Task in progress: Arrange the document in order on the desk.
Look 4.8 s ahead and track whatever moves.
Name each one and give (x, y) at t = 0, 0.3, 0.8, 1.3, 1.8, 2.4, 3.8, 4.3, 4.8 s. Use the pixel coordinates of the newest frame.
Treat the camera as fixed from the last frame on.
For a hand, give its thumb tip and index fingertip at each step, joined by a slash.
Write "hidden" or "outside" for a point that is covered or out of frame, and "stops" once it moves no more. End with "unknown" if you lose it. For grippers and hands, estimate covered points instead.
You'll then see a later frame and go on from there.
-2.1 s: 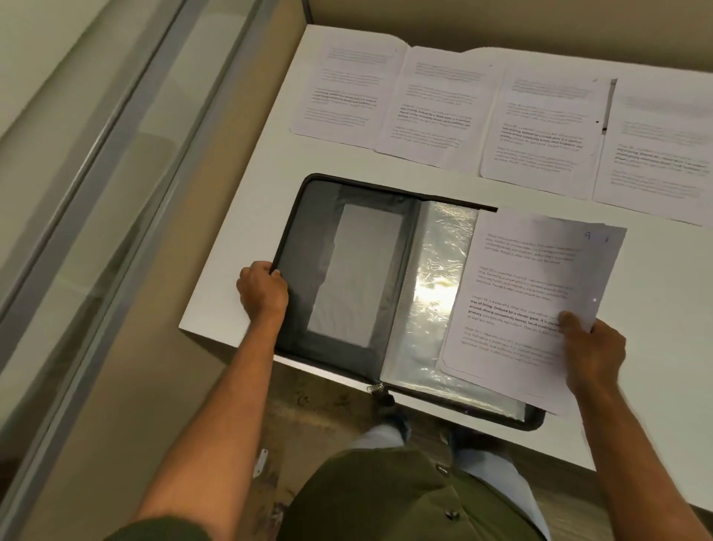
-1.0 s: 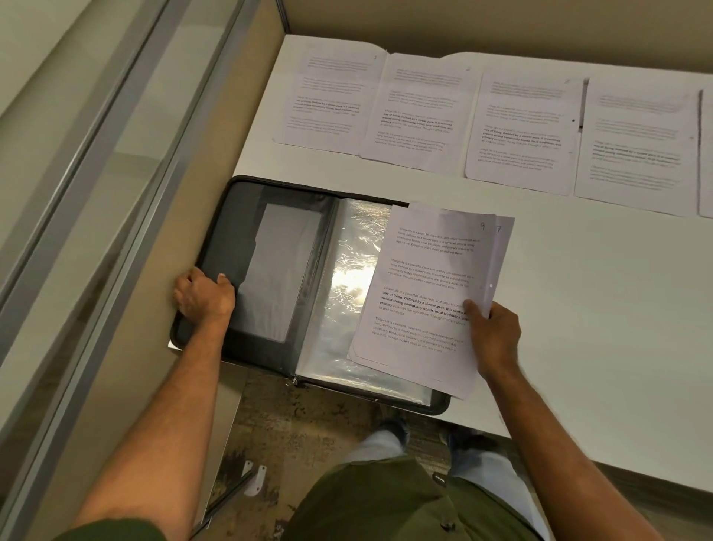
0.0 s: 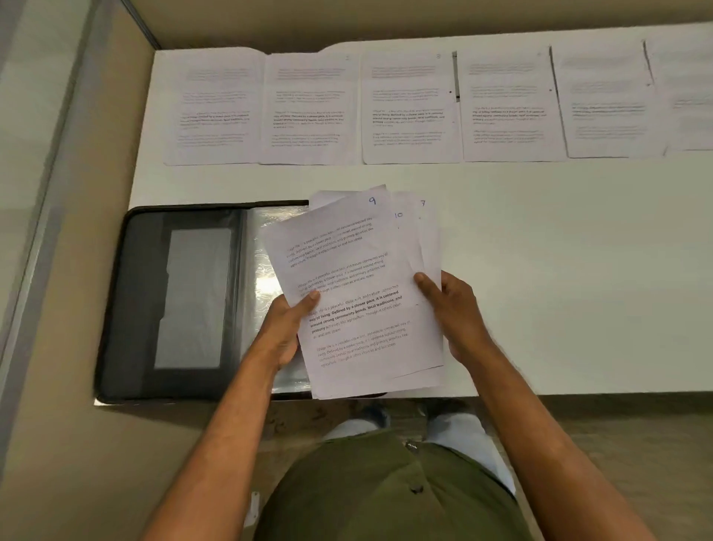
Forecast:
printed sheet numbered 9: (348, 292) (341, 296) (317, 293) (303, 294) (308, 295) (317, 299) (319, 296) (344, 284) (375, 279)
printed sheet numbered 7: (396, 284) (390, 286) (419, 275) (444, 290) (453, 294) (443, 297) (436, 297) (443, 300) (443, 300)
printed sheet numbered 10: (373, 288) (366, 292) (339, 293) (325, 295) (330, 296) (339, 301) (338, 297) (363, 285) (393, 282)
left hand: (318, 297)/(320, 286) (314, 304)/(317, 290) (291, 303)/(292, 288) (281, 306)/(281, 290) (285, 307)/(284, 292) (293, 307)/(294, 293) (291, 304)/(293, 290) (315, 293)/(317, 279) (342, 285)/(347, 274)
right hand: (418, 276)/(413, 284) (414, 282)/(423, 303) (465, 270)/(465, 285) (497, 283)/(497, 286) (430, 295)/(443, 265) (400, 307)/(407, 275) (380, 264)/(392, 229) (408, 265)/(398, 271) (437, 273)/(446, 288)

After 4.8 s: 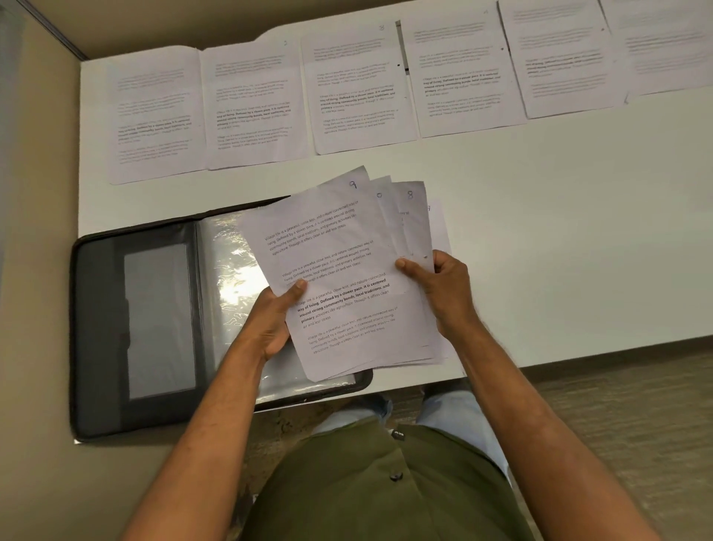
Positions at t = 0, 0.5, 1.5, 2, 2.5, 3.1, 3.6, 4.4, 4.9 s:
printed sheet numbered 9: (340, 276) (349, 277) (373, 268) (385, 265) (462, 247) (608, 232) (627, 243) (636, 248) (628, 247)
printed sheet numbered 8: (390, 273) (473, 261) (521, 266) stops
printed sheet numbered 10: (359, 276) (378, 276) (422, 262) (426, 259) (490, 248) (566, 234) (557, 242) (607, 209) outside
left hand: (307, 287)/(311, 274) (325, 282)/(323, 269) (361, 276)/(352, 264) (366, 269)/(361, 255) (426, 249)/(427, 241) (479, 236)/(483, 231) (471, 252)/(471, 244) (501, 218)/(504, 212) (632, 203)/(638, 196)
right hand: (400, 261)/(415, 274) (515, 237)/(514, 260) (507, 282)/(521, 239) (502, 259)/(513, 231) (522, 246)/(531, 259) (683, 233)/(668, 238) (673, 249)/(701, 219) (647, 263)/(659, 233) outside

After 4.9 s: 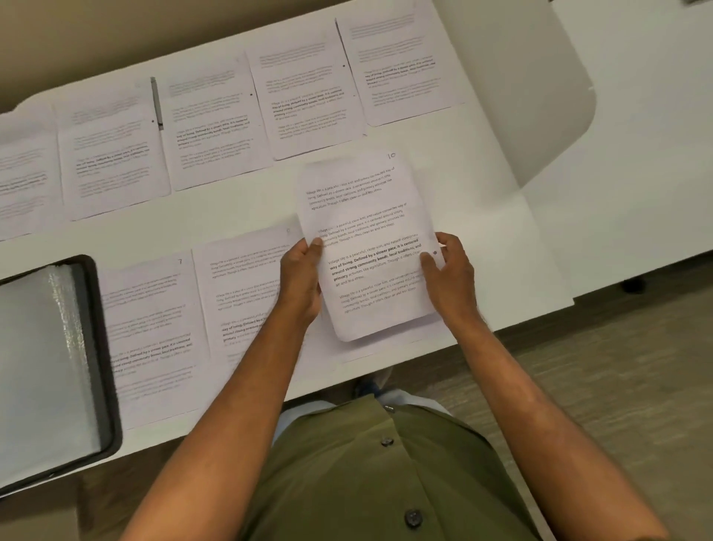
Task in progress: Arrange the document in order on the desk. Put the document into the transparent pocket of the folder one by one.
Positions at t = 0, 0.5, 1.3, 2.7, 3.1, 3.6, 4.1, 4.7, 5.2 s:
printed sheet numbered 10: (368, 245) (453, 235) (485, 237) (427, 257) hidden hidden hidden hidden hidden
left hand: (321, 243)/(329, 235) (353, 278)/(336, 250) (353, 284)/(335, 250) (176, 288)/(154, 259) outside outside outside outside outside
right hand: (423, 252)/(432, 236) (491, 250)/(511, 230) (453, 288)/(464, 251) (268, 260)/(286, 226) (100, 267)/(118, 229) outside outside outside outside

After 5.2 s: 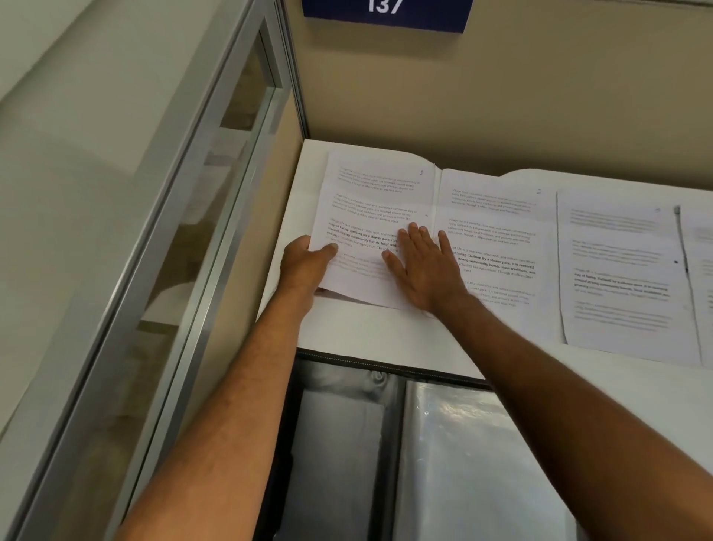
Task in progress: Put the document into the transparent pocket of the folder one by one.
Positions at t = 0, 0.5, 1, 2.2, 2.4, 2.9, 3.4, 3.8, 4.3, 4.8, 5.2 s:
printed sheet numbered 1: (373, 229) (392, 248) (526, 370) (614, 431) (606, 431) (648, 424) (686, 393) (675, 368) (659, 317) (602, 284) (562, 294)
transparent folder pocket: (479, 469) (479, 469) (479, 469) (479, 469) (479, 469) (479, 469) (472, 525) (479, 539) (479, 537) outside outside
left hand: (331, 247)/(332, 245) (340, 304)/(346, 293) (455, 473)/(455, 459) outside outside (466, 452)/(461, 413) (464, 447)/(466, 447) (473, 460)/(483, 458) (509, 429)/(508, 429) (512, 419)/(506, 423) (519, 416)/(509, 418)
right hand: (389, 253)/(404, 229) (470, 281)/(474, 274) (582, 460)/(562, 420) (672, 525)/(657, 493) (649, 527)/(640, 496) (673, 504)/(670, 473) (680, 467)/(683, 447) (676, 433)/(668, 416) (637, 382)/(645, 367) (581, 356)/(593, 340) (564, 367)/(566, 347)

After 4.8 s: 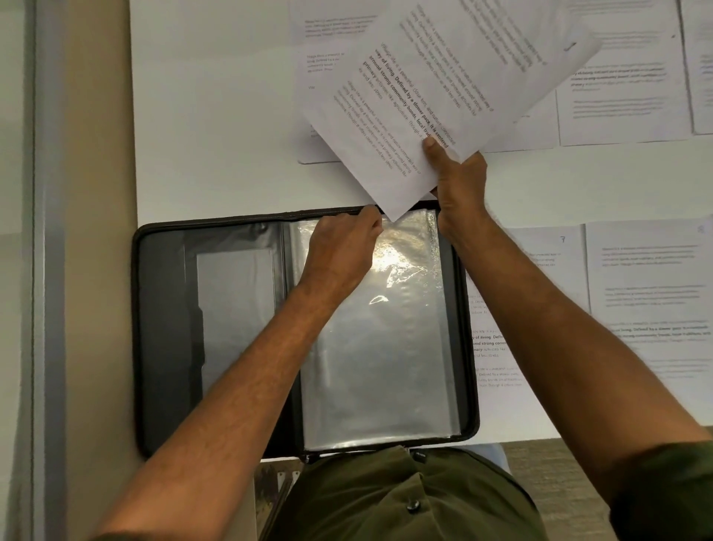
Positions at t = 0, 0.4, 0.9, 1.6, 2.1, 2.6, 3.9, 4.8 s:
printed sheet numbered 1: (446, 76) (414, 99) (398, 121) (376, 130) (359, 170) (359, 194) (363, 242) (365, 280)
left hand: (372, 223)/(369, 229) (376, 219)/(371, 224) (367, 216)/(368, 219) (289, 228)/(299, 226) (292, 193)/(295, 196) (298, 186)/(302, 195) (307, 186)/(301, 202) (315, 192)/(300, 208)
right hand: (422, 148)/(439, 134) (410, 164)/(417, 149) (405, 178)/(406, 159) (395, 180)/(393, 159) (387, 197)/(381, 177) (395, 181)/(388, 181) (390, 165)/(390, 166) (376, 199)/(382, 201)

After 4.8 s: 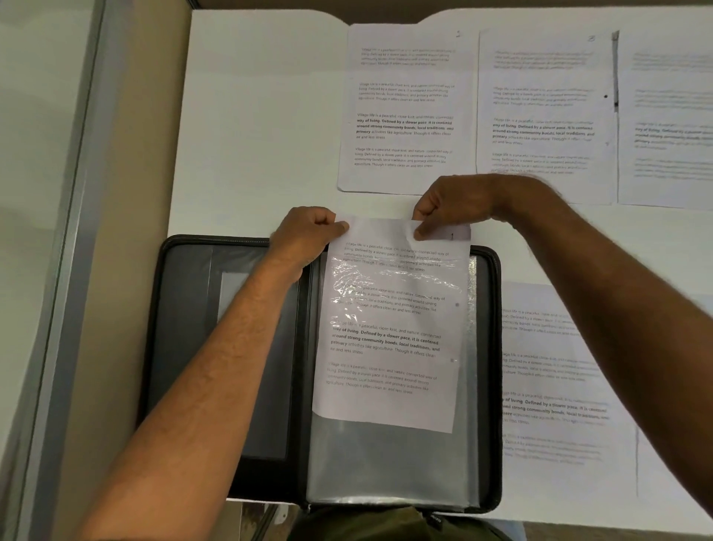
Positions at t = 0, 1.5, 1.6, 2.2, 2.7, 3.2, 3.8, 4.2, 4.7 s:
printed sheet numbered 1: (393, 321) (392, 345) (390, 356) (389, 381) (390, 379) (390, 383) (389, 386) (387, 390) (272, 411)
transparent folder pocket: (393, 374) (392, 370) (393, 371) (392, 371) (392, 371) (392, 374) (393, 372) (388, 375) (263, 398)
left hand: (353, 224)/(335, 239) (351, 266)/(346, 258) (351, 265)/(347, 258) (353, 265)/(346, 260) (357, 267)/(350, 261) (356, 263)/(350, 261) (353, 322)/(348, 290) (331, 338)/(332, 330) (204, 332)/(264, 338)
right hand: (415, 238)/(421, 240) (399, 271)/(393, 270) (397, 281)/(390, 280) (405, 306)/(399, 305) (422, 312)/(420, 287) (391, 249)/(417, 271) (439, 299)/(475, 264) (428, 369)/(418, 381) (283, 369)/(256, 365)

